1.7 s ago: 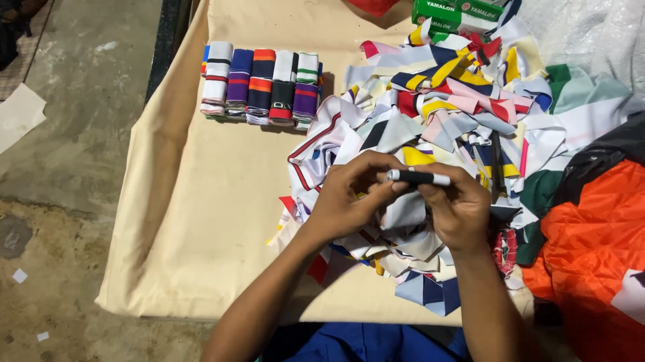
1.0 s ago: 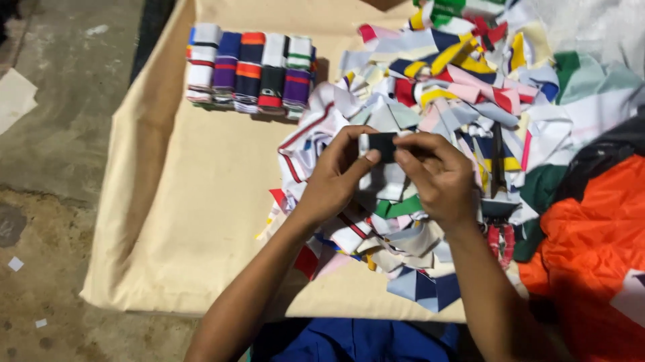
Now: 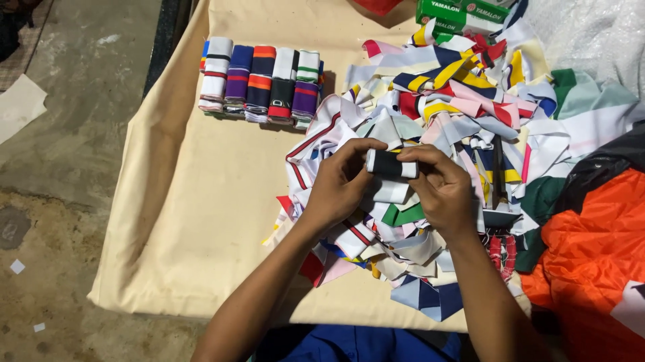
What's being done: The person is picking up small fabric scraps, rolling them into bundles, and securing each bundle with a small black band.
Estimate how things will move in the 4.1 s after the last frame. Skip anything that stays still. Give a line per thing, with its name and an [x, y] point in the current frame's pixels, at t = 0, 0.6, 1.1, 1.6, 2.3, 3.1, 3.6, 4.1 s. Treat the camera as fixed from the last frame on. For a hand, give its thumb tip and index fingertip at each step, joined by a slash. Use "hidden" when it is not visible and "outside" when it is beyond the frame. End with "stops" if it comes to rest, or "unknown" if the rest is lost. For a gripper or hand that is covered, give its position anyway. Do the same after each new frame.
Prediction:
left hand: [377, 164]/[386, 142] [385, 164]/[386, 149] [391, 170]/[384, 148] [371, 173]/[380, 145] [386, 167]/[385, 150] [387, 172]/[393, 154] [389, 172]/[387, 140] [389, 171]/[390, 153]
right hand: [407, 168]/[405, 156] [405, 167]/[405, 145] [405, 170]/[406, 159] [409, 172]/[409, 163] [403, 169]/[404, 154] [410, 177]/[410, 161] [419, 181]/[410, 146] [403, 175]/[401, 164]

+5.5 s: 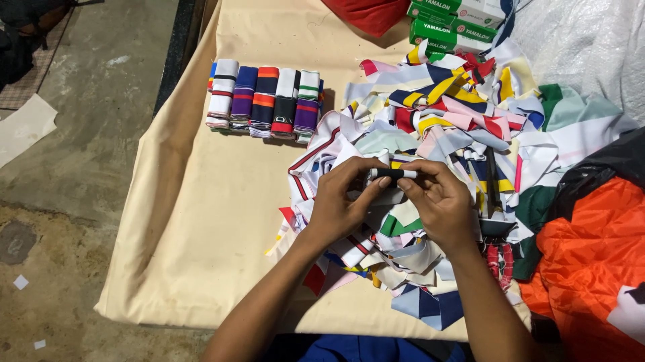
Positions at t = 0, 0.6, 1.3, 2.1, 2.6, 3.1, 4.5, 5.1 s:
black and white fabric strip roll: [392, 175] [392, 175] [398, 181] [413, 178] [436, 161] [388, 182] [391, 182] [390, 174]
left hand: [387, 180]/[386, 164] [388, 183]/[388, 167] [381, 186]/[383, 164] [394, 199]/[374, 209] [390, 218]/[409, 210] [390, 184]/[387, 166] [372, 187]/[378, 170] [385, 181]/[382, 168]
right hand: [407, 180]/[408, 163] [404, 184]/[404, 171] [411, 188]/[412, 173] [429, 183]/[434, 175] [449, 171]/[459, 156] [408, 184]/[403, 172] [405, 189]/[402, 171] [400, 182]/[406, 157]

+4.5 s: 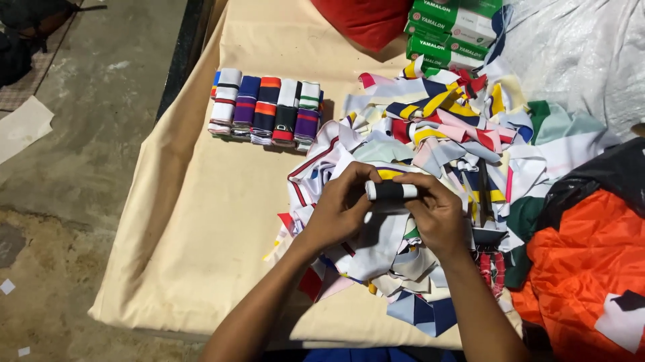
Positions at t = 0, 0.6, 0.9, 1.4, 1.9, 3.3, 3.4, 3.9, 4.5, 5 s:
left hand: [372, 196]/[378, 179] [384, 190]/[381, 177] [380, 192]/[380, 177] [379, 187]/[383, 176] [368, 180]/[378, 164] [384, 189]/[387, 175] [385, 190]/[386, 174] [381, 188]/[382, 171] [384, 195]/[382, 177] [374, 198]/[384, 178]
right hand: [403, 198]/[400, 181] [398, 192]/[404, 168] [402, 190]/[399, 178] [403, 197]/[398, 186] [413, 194]/[411, 180] [403, 191]/[402, 171] [403, 191]/[403, 171] [402, 201]/[405, 183] stops

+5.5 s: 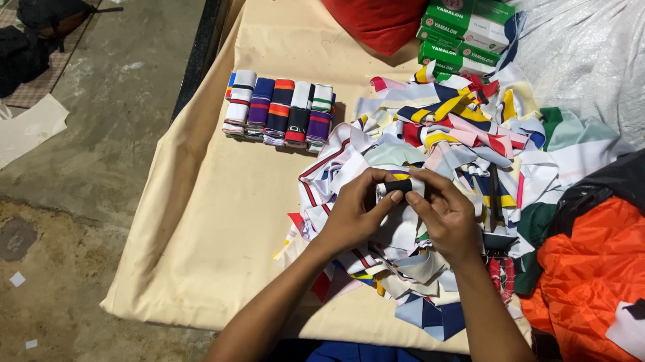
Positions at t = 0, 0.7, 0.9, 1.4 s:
left hand: [398, 195]/[394, 181] [401, 203]/[403, 178] [392, 199]/[402, 178] [400, 194]/[399, 166]

